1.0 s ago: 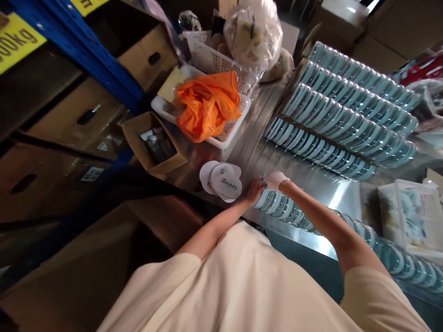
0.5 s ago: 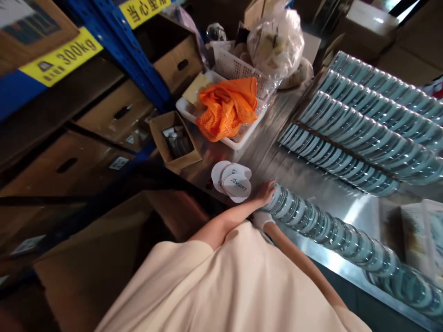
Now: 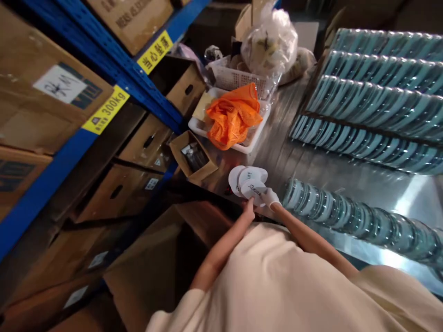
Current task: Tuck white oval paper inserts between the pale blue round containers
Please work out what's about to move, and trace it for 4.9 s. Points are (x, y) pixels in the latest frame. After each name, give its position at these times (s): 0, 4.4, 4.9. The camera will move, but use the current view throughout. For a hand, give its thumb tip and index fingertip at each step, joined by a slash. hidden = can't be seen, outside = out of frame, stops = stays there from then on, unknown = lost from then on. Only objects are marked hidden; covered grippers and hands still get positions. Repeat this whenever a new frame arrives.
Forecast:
stack of white oval paper inserts: (254, 191) hidden (394, 268)

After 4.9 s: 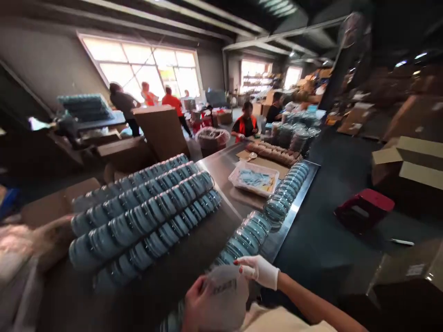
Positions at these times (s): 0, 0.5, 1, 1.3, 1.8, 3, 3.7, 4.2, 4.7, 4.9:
stack of white oval paper inserts: (224, 295) (241, 292) (241, 239) (242, 239) (244, 241) (243, 239) (244, 257) (240, 252) stops
white oval paper insert: hidden (274, 254) (267, 212) (263, 207) (262, 206) hidden hidden hidden hidden hidden
left hand: (214, 275)/(215, 280) (239, 283)/(236, 275) (236, 232)/(232, 230) (237, 235)/(233, 233) (238, 236)/(236, 234) (238, 236)/(236, 234) (237, 248)/(238, 244) (234, 245)/(232, 241) (234, 246)/(232, 244) (235, 242)/(234, 244)
right hand: (236, 265)/(234, 264) (286, 252)/(286, 257) (274, 211)/(272, 213) (269, 202)/(269, 205) (264, 201)/(266, 204) (256, 220)/(256, 221) (266, 213)/(265, 214) (253, 224)/(252, 227) (256, 234)/(255, 239) (250, 232)/(250, 233)

